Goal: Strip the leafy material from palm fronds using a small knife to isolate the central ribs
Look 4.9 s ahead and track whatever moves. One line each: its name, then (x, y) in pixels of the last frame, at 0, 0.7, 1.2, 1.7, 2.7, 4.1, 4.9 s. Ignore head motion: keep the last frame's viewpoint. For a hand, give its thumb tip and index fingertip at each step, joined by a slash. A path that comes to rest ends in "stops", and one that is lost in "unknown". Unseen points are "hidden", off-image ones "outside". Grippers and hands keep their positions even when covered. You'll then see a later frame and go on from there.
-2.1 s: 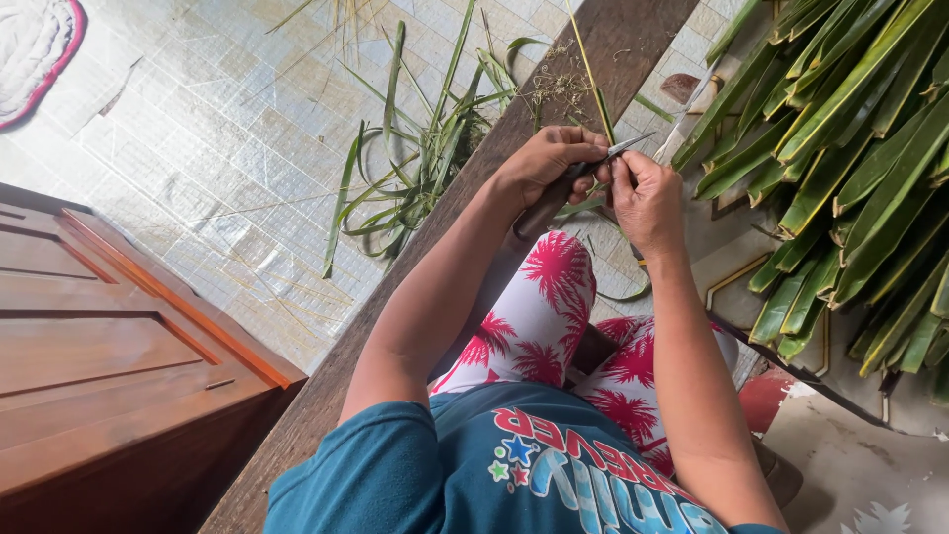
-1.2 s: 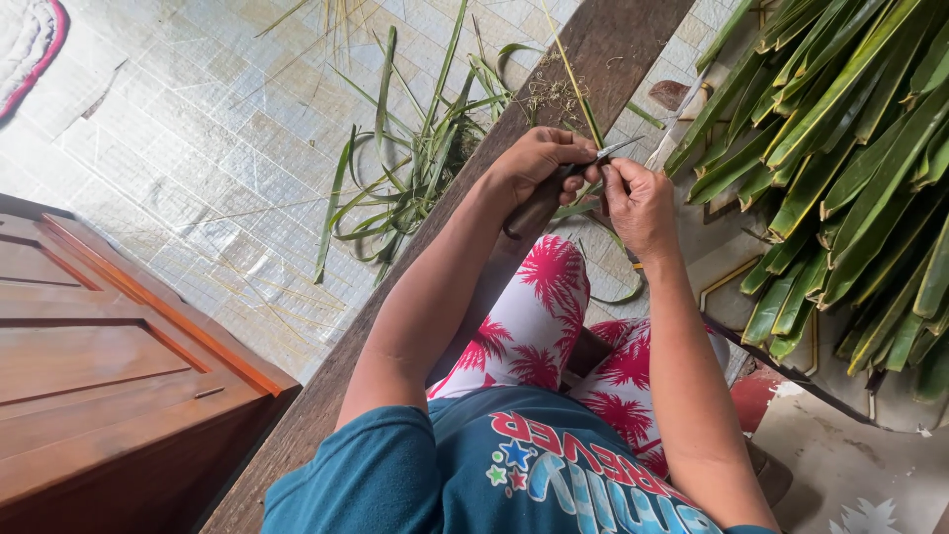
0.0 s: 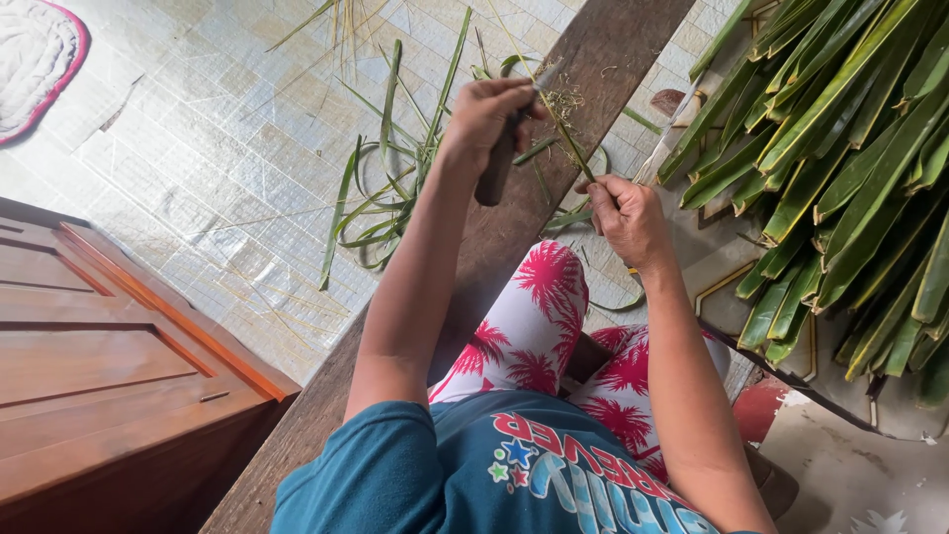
small wooden-handled knife: (512, 126) (562, 182) (564, 175) (517, 131) (573, 188) (572, 210) (539, 160)
thin palm leaf rib: (558, 122) (582, 106) (584, 111) (579, 136) (599, 119) (591, 140) (611, 129)
left hand: (526, 89)/(535, 88) (587, 158)/(592, 152) (587, 155)/(591, 154) (533, 95)/(541, 85) (593, 167)/(603, 157) (595, 193)/(599, 193) (556, 128)/(565, 113)
right hand: (592, 191)/(578, 195) (603, 169)/(591, 185) (605, 171)/(591, 185) (609, 195)/(600, 193) (632, 170)/(622, 214) (627, 203)/(616, 215) (634, 201)/(620, 211)

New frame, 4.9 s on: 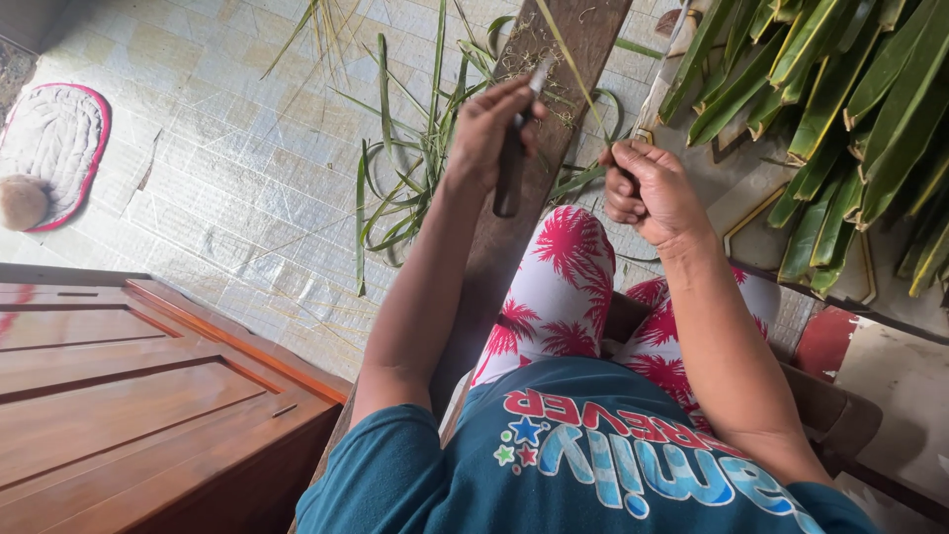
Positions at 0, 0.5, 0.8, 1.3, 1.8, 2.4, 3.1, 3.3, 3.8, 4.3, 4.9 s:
small wooden-handled knife: (516, 129) (561, 165) (550, 166) (569, 167) (568, 167) (515, 141) (544, 166) (513, 133) (562, 170) (495, 126) (531, 155)
thin palm leaf rib: (575, 77) (570, 83) (567, 84) (587, 86) (573, 84) (566, 91) (568, 97) (562, 98) (567, 99) (553, 104) (561, 97)
left hand: (523, 92)/(531, 72) (581, 141)/(592, 135) (575, 133)/(584, 125) (588, 140)/(600, 124) (588, 138)/(598, 129) (523, 95)/(534, 78) (567, 132)/(580, 125) (522, 91)/(532, 72) (578, 142)/(589, 130) (497, 84)/(508, 72) (549, 114)/(562, 101)
right hand: (619, 146)/(606, 161) (618, 141)/(605, 154) (613, 146)/(601, 163) (628, 137)/(621, 159) (621, 142)/(614, 166) (619, 159)/(609, 170) (615, 162)/(610, 158) (617, 165)/(611, 160) (614, 155)/(614, 148) (614, 165)/(616, 153) (620, 160)/(615, 160)

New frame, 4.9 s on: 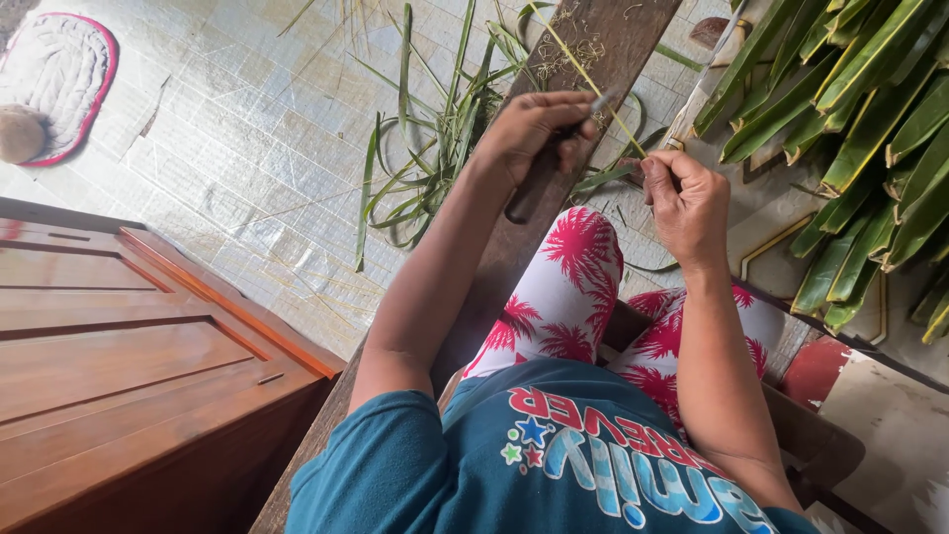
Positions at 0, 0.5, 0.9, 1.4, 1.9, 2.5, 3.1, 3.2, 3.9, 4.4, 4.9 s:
small wooden-handled knife: (556, 148) (583, 160) (542, 129) (594, 169) (571, 156) (591, 170) (570, 161) (580, 165) (588, 167) (540, 127) (589, 164)
thin palm leaf rib: (598, 92) (609, 86) (608, 88) (614, 81) (606, 82) (607, 81) (599, 83) (598, 85) (614, 85) (599, 89) (606, 82)
left hand: (581, 107)/(596, 97) (606, 133)/(619, 120) (555, 81)/(565, 62) (617, 137)/(631, 121) (596, 120)/(608, 105) (611, 142)/(625, 129) (600, 128)/(609, 116) (606, 136)/(616, 126) (615, 140)/(633, 129) (558, 80)/(573, 68) (615, 138)/(624, 134)
right hand: (647, 165)/(642, 165) (656, 151)/(641, 168) (659, 149)/(643, 165) (652, 152)/(644, 159) (643, 157)/(630, 165) (639, 160)/(629, 157) (630, 163)/(625, 153) (629, 163)/(623, 154) (646, 157)/(636, 172) (644, 163)/(627, 174) (652, 151)/(639, 177)

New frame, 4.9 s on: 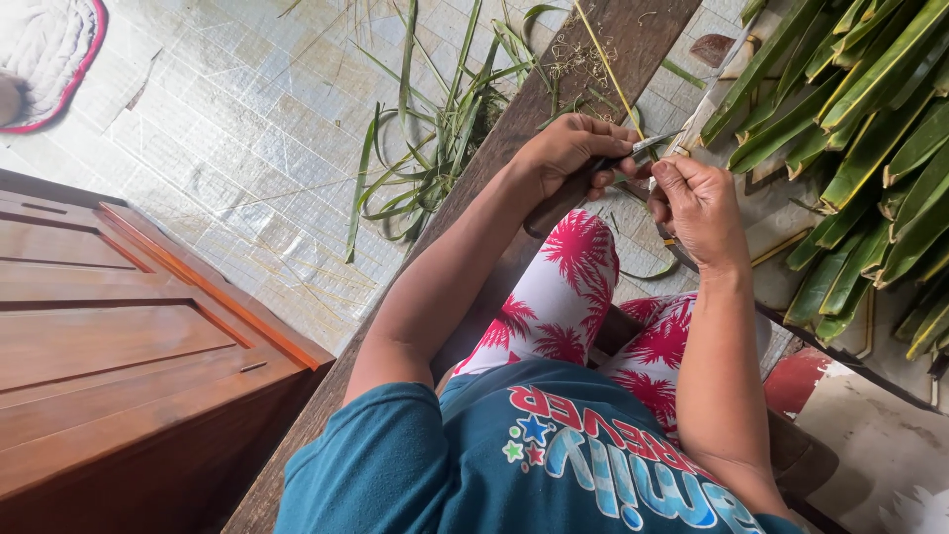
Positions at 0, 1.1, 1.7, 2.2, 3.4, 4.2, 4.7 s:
small wooden-handled knife: (596, 169) (593, 169) (579, 166) (567, 141) (529, 101) (540, 129) (588, 165)
thin palm leaf rib: (620, 89) (618, 90) (630, 94) (613, 96) (596, 94) (603, 102) (611, 100)
left hand: (624, 145)/(633, 141) (624, 145)/(637, 144) (616, 133)/(625, 121) (596, 111)/(606, 100) (540, 56)/(550, 41) (564, 81)/(581, 77) (616, 140)/(628, 130)
right hand: (661, 160)/(646, 184) (662, 166)/(653, 180) (670, 157)/(651, 175) (647, 164)/(637, 190) (640, 181)/(635, 176) (640, 180)/(640, 162) (658, 164)/(660, 148)

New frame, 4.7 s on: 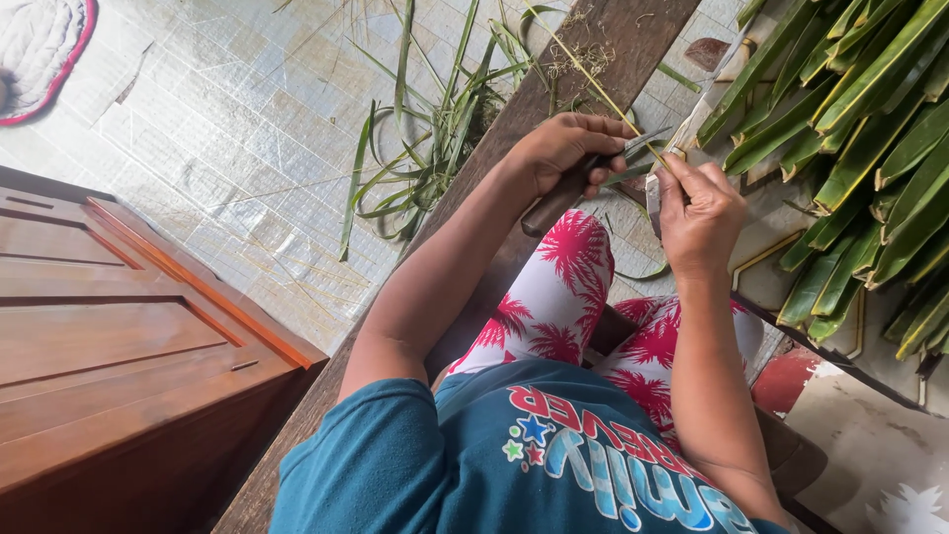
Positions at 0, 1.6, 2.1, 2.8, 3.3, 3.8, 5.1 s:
small wooden-handled knife: (589, 168) (475, 89) (470, 80) (549, 127) (565, 159) (553, 149) (561, 130)
thin palm leaf rib: (612, 104) hidden hidden (823, 290) (724, 258) (664, 246) (683, 268)
left hand: (617, 143)/(629, 133) (478, 41)/(487, 29) (464, 37)/(474, 36) (564, 79)/(584, 85) (598, 112)/(611, 118) (584, 100)/(584, 110) (577, 95)/(591, 81)

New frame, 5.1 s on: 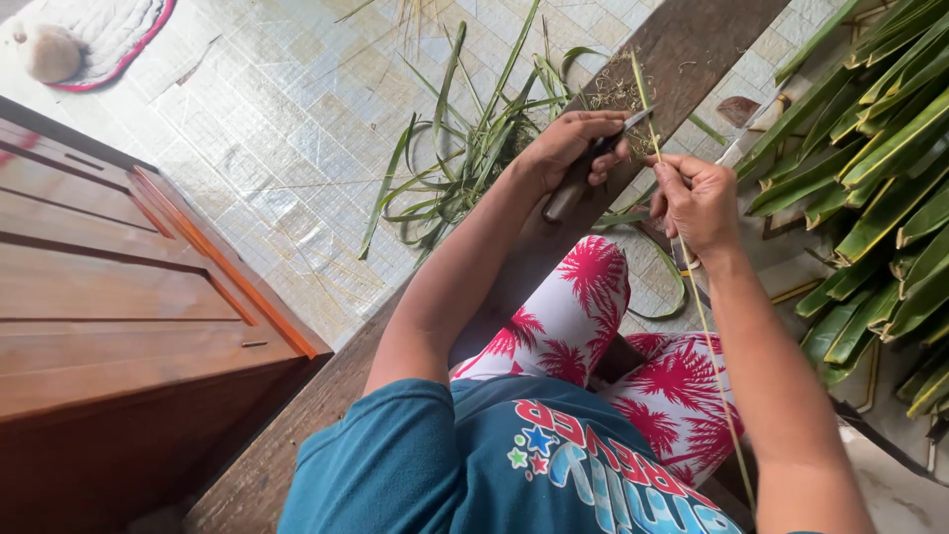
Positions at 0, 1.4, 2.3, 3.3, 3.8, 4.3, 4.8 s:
small wooden-handled knife: (595, 153) (586, 142) (546, 116) (576, 134) (566, 126) (520, 85) (589, 132)
thin palm leaf rib: (694, 294) (679, 238) (679, 255) (680, 252) stops
left hand: (616, 122)/(630, 112) (610, 115)/(624, 109) (571, 80)/(583, 70) (604, 112)/(623, 101) (593, 100)/(610, 88) (530, 48)/(534, 33) (616, 109)/(638, 100)
right hand: (658, 168)/(648, 159) (634, 140)/(619, 136) (623, 155)/(608, 156) (634, 138)/(622, 139) (628, 143)/(615, 143) (622, 152)/(609, 157) (646, 128)/(642, 124)

